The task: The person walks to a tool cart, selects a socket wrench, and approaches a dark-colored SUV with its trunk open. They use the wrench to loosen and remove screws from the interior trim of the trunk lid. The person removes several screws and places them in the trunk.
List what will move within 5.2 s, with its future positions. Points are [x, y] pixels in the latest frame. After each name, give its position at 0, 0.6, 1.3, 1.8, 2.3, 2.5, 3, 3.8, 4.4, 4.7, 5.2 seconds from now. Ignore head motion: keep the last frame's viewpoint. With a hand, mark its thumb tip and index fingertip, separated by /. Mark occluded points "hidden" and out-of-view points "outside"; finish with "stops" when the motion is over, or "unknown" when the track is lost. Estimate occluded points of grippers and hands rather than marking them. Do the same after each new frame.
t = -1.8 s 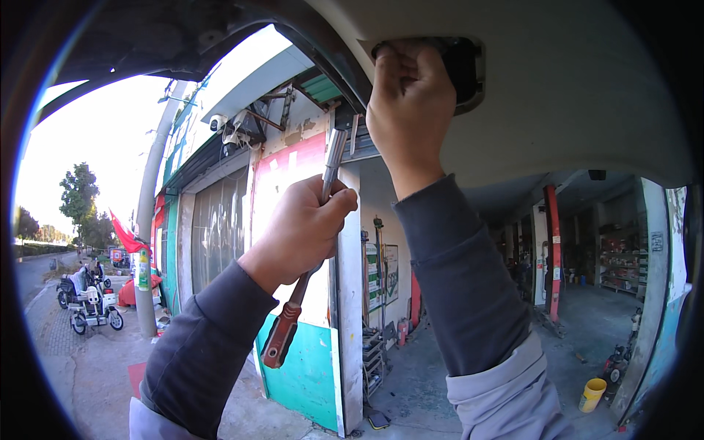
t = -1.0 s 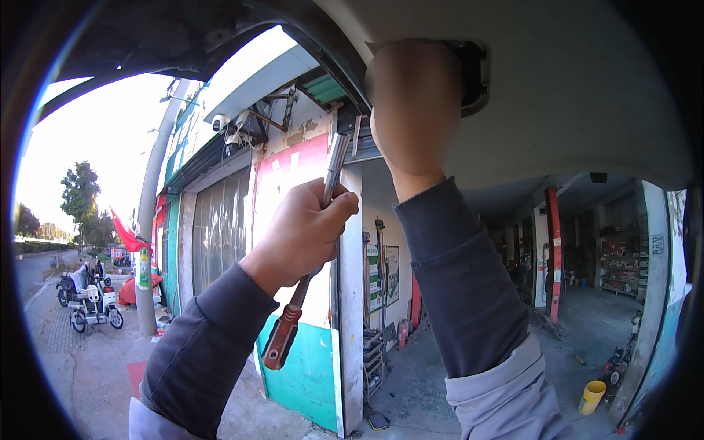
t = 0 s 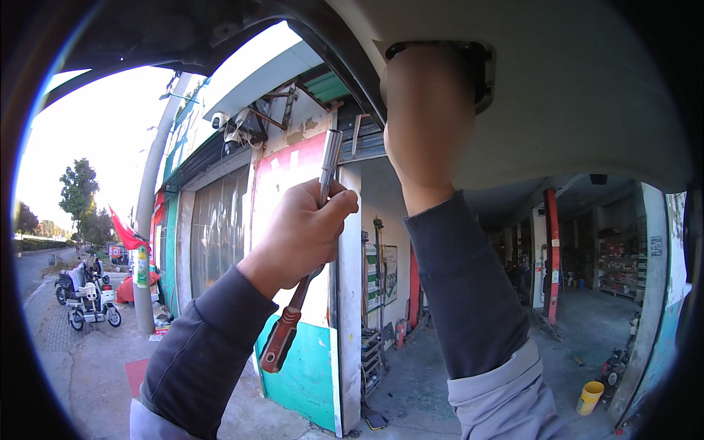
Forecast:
ratchet socket wrench with orange and black handle: [310, 264] [363, 296] [464, 427] outside hidden hidden hidden hidden hidden hidden [551, 404]
small silver screw fastener: hidden [392, 231] [489, 402] outside hidden hidden hidden hidden hidden hidden hidden
left hand: [355, 195]/[353, 211] [379, 208]/[385, 230] [485, 394]/[478, 406] outside unknown
right hand: [394, 88]/[398, 65] [404, 237]/[400, 225] [491, 409]/[493, 403] outside unknown

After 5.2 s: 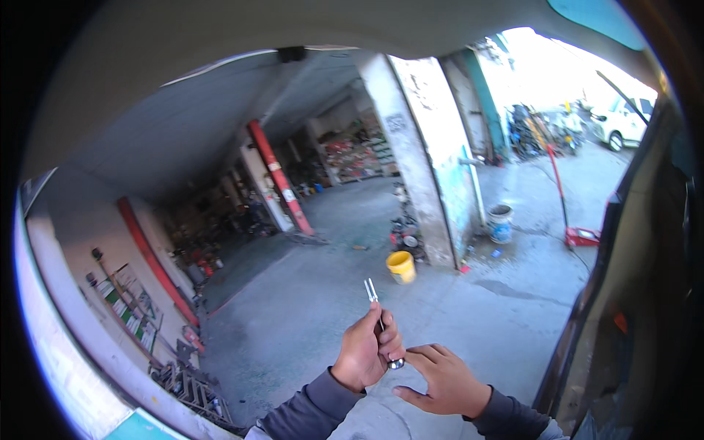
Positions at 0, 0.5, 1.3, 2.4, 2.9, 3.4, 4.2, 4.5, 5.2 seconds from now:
ratchet socket wrench with orange and black handle: [394, 359] [158, 281] hidden hidden hidden hidden hidden hidden hidden
left hand: [375, 304]/[388, 324] [84, 149]/[138, 161] unknown
right hand: [404, 390]/[409, 357] [148, 314]/[158, 259] unknown

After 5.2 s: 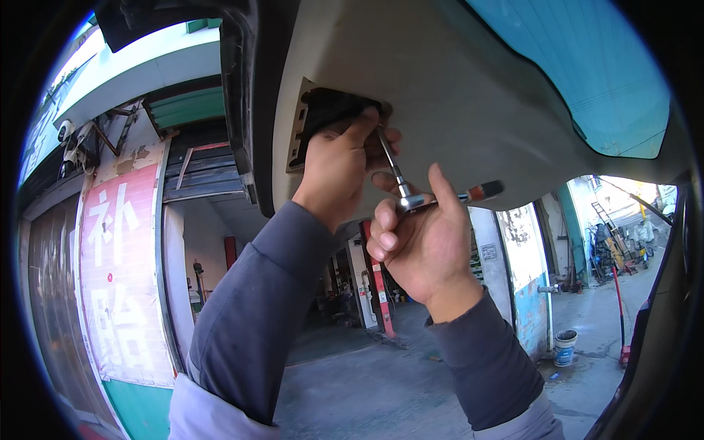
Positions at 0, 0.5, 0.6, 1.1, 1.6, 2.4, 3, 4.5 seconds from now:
ratchet socket wrench with orange and black handle: [410, 202] [408, 206] [421, 196] [416, 202] [434, 194] [434, 195] [432, 174] [447, 186]
left hand: [374, 108]/[387, 121] [381, 110]/[383, 126] [379, 111]/[389, 118] [390, 109]/[399, 115] [389, 103]/[404, 116] [396, 105]/[406, 110] [391, 96]/[402, 99] [383, 98]/[399, 95]
right hand: [429, 169]/[381, 182] [389, 176]/[397, 179] [416, 157]/[387, 178] [393, 160]/[388, 188] [413, 153]/[406, 178] [406, 174]/[427, 174] [407, 175]/[420, 184] [425, 147]/[412, 179]

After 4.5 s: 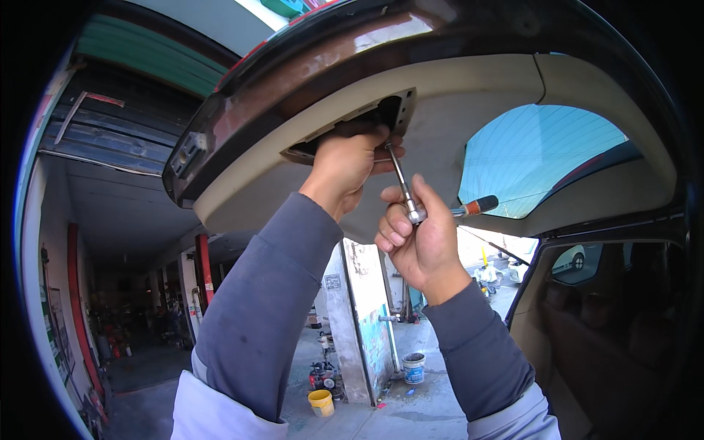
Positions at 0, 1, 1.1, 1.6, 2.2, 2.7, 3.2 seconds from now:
ratchet socket wrench with orange and black handle: [417, 216] [407, 212] [408, 213] [409, 216] [424, 233] [400, 235] [387, 231]
left hand: [386, 127]/[394, 130] [385, 127]/[386, 128] [383, 126]/[385, 128] [373, 117]/[380, 122] [351, 139]/[359, 162] [334, 147]/[351, 156] [370, 118]/[378, 143]
right hand: [414, 181]/[384, 203] [393, 198]/[395, 204] [393, 198]/[394, 203] [396, 199]/[395, 208] [406, 202]/[396, 214] [390, 204]/[372, 223] [393, 194]/[371, 214]

